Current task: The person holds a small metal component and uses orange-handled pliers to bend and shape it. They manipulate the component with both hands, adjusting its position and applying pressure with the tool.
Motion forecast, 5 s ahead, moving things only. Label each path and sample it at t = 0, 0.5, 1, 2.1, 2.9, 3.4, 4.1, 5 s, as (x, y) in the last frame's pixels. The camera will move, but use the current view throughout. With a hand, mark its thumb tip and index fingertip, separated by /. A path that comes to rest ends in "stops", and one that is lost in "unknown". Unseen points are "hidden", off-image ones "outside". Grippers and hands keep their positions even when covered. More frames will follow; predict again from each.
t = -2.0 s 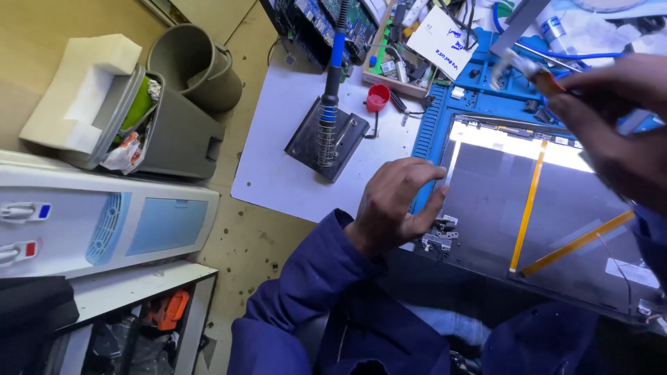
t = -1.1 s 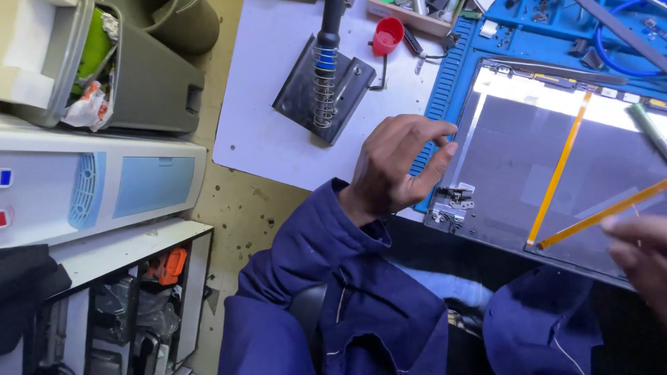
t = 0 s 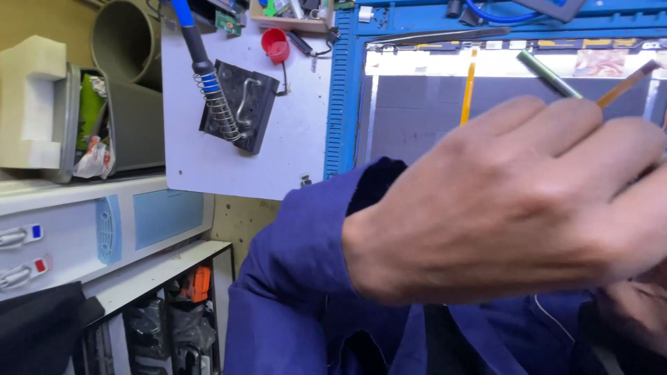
small metal laptop hinge: (487, 188) (536, 227) (533, 218) (534, 210) (526, 207) (532, 215) (526, 205) (542, 216)
left hand: (624, 141)/(636, 179) (525, 214)/(517, 207) (533, 213)/(527, 189) (533, 222)/(527, 188) (514, 193)/(531, 182) (514, 201)/(532, 186) (528, 197)/(528, 171) (505, 202)/(543, 190)
right hand: (571, 257)/(567, 227) (534, 256)/(525, 232) (563, 215)/(528, 198) (549, 221)/(555, 210) (544, 216)/(535, 219) (568, 225)/(539, 228) (547, 224)/(540, 227) (547, 215)/(554, 180)

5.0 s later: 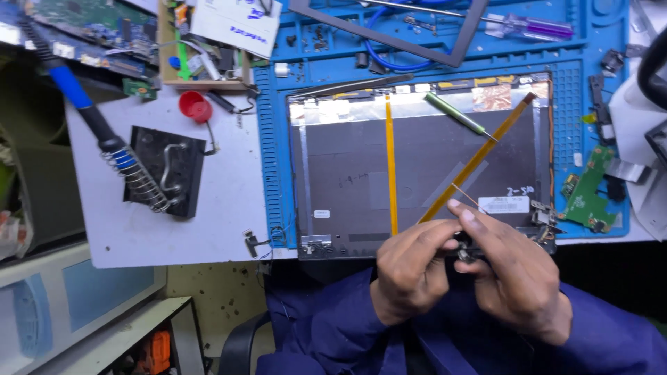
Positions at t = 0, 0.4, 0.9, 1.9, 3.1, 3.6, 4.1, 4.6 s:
small metal laptop hinge: (465, 248) (462, 260) (440, 248) (446, 272) (443, 294) (438, 281) (430, 276) (426, 271)
left hand: (432, 239)/(460, 225) (428, 249)/(453, 234) (423, 239)/(435, 224) (431, 255)/(444, 246) (430, 282)/(440, 267) (423, 267)/(437, 256) (417, 261)/(430, 252) (413, 257)/(426, 249)
right hand: (468, 248)/(465, 216) (488, 250)/(458, 227) (461, 298)/(480, 226) outside unknown

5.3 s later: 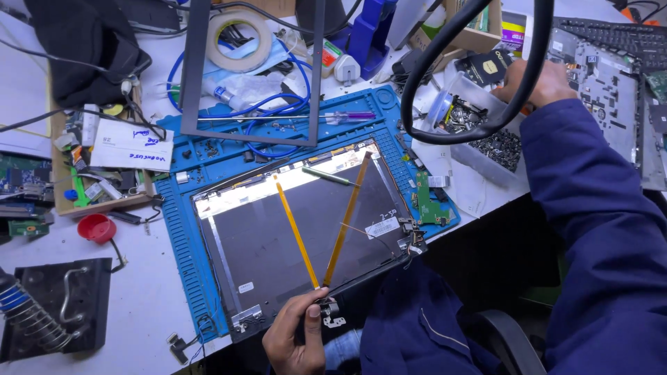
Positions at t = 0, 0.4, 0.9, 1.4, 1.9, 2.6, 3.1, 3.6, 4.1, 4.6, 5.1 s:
small metal laptop hinge: (330, 311) (328, 312) (355, 340) (381, 371) (394, 345) (494, 282) (462, 292) (463, 292) (464, 292) (469, 294) (468, 301)
orange-handled pliers: (520, 102) (503, 66) (493, 129) (480, 214) (462, 335) (532, 309) (496, 307) (495, 309) (488, 317) (493, 321) (498, 326)
left hand: (315, 303)/(324, 291) (313, 303)/(324, 291) (347, 329)/(355, 318) outside/(363, 358) (408, 372)/(368, 325) (401, 357)/(402, 356) outside/(364, 351) outside/(391, 372) outside/(386, 365) outside outside
right hand: (492, 92)/(513, 100) (519, 62)/(520, 65) unknown

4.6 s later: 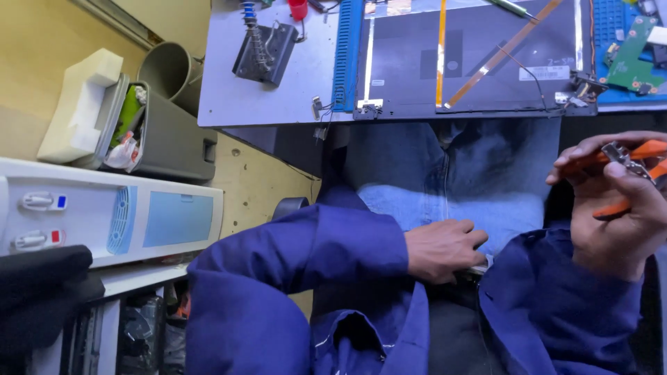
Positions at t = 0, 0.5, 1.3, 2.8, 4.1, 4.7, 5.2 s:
small metal laptop hinge: (627, 162) (621, 166) (495, 215) (461, 204) (449, 183) (446, 189) (439, 192)
orange-handled pliers: (648, 160) (653, 163) (515, 194) (505, 197) (471, 207) (469, 211) (466, 211)
left hand: (454, 288)/(470, 264) (483, 294)/(481, 290) (474, 220)/(475, 199) (459, 210)/(470, 184) (445, 190)/(452, 173) (443, 195)/(450, 181) (432, 190)/(440, 186)
right hand: (611, 177)/(608, 147) (603, 177)/(609, 151) (487, 224)/(479, 196) (467, 205)/(474, 199) (468, 213)/(476, 208) (473, 215)/(477, 209) (474, 213)/(479, 204)

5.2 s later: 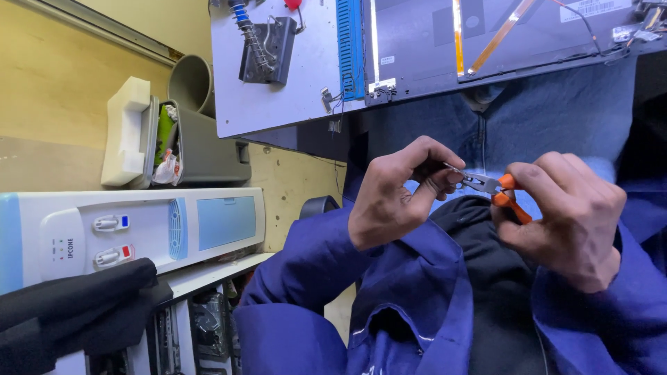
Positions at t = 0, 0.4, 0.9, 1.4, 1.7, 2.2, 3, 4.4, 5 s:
right hand: (509, 189)/(513, 178) (504, 198)/(506, 191) (499, 201)/(504, 192) (498, 195)/(504, 189) (499, 196)/(505, 190) (498, 192)/(506, 190) (499, 193)/(505, 188) (509, 191)/(509, 186) (498, 196)/(501, 186)

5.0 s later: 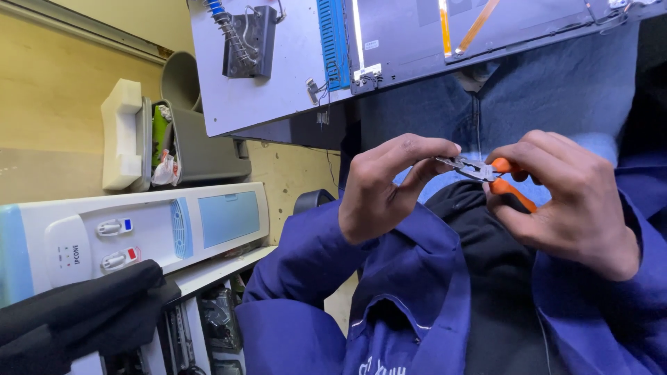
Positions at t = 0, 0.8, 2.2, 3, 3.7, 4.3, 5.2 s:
small metal laptop hinge: (450, 162) (454, 166) (466, 162) (558, 132) (611, 124) (645, 124) (512, 155)
orange-handled pliers: (494, 174) (495, 174) (544, 167) (609, 143) outside outside (563, 155)
left hand: (448, 164)/(454, 154) (445, 164)/(456, 156) (466, 165)/(472, 154) (418, 244)/(413, 221) (585, 254)/(576, 257) (434, 134)/(432, 143) (379, 140)/(361, 142)
right hand: (492, 180)/(494, 170) (499, 182)/(498, 172) (505, 167)/(498, 146) (570, 136)/(563, 122) (610, 128)/(622, 116) (643, 123)/(651, 124) (516, 161)/(517, 146)

